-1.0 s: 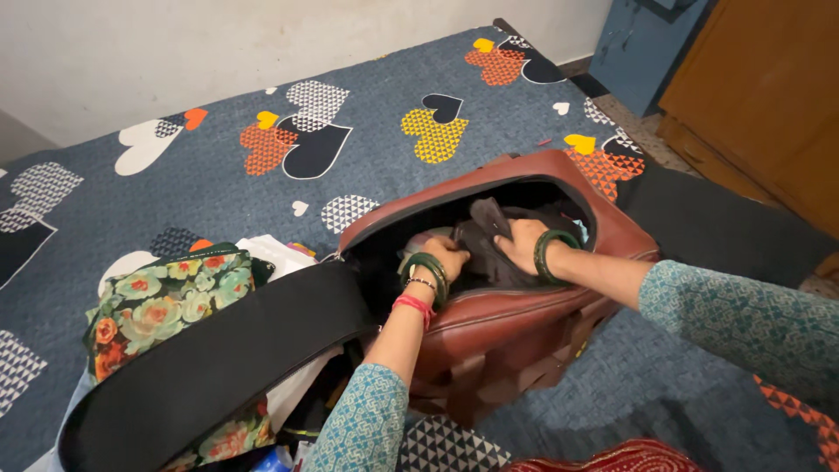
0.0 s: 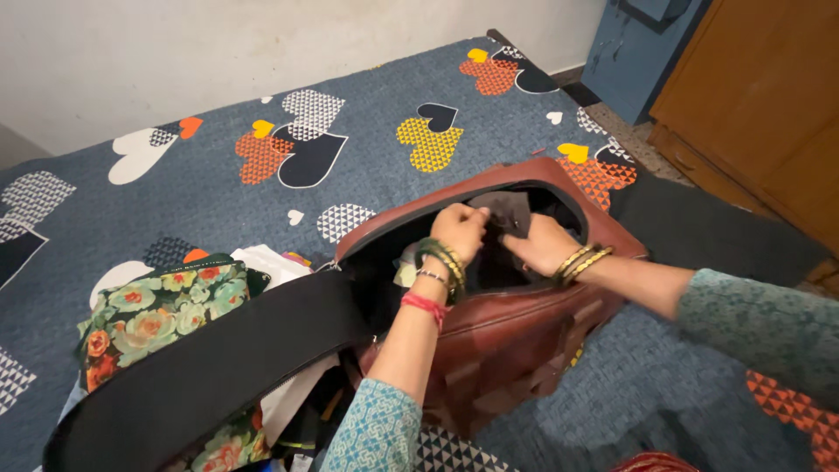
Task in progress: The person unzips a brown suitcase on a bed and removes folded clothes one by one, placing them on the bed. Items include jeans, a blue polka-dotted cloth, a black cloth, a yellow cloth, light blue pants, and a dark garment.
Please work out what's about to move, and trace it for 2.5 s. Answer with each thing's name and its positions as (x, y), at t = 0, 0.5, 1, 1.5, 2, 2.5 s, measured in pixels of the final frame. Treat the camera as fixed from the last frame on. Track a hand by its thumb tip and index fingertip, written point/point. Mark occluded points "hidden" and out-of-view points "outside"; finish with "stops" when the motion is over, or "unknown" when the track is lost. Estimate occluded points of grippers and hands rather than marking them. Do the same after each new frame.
folded dark brown garment with eyelets: (502, 233) (487, 201) (442, 217) (463, 204) (529, 172) (665, 170)
left hand: (484, 214)/(481, 225) (453, 196)/(484, 201) (409, 217)/(445, 194) (395, 208)/(435, 193) (414, 154)/(476, 148) (597, 159)/(608, 157)
right hand: (506, 239)/(511, 240) (494, 215)/(494, 196) (461, 254)/(445, 203) (531, 161)/(522, 168) (592, 147)/(591, 142) (726, 158)/(723, 147)

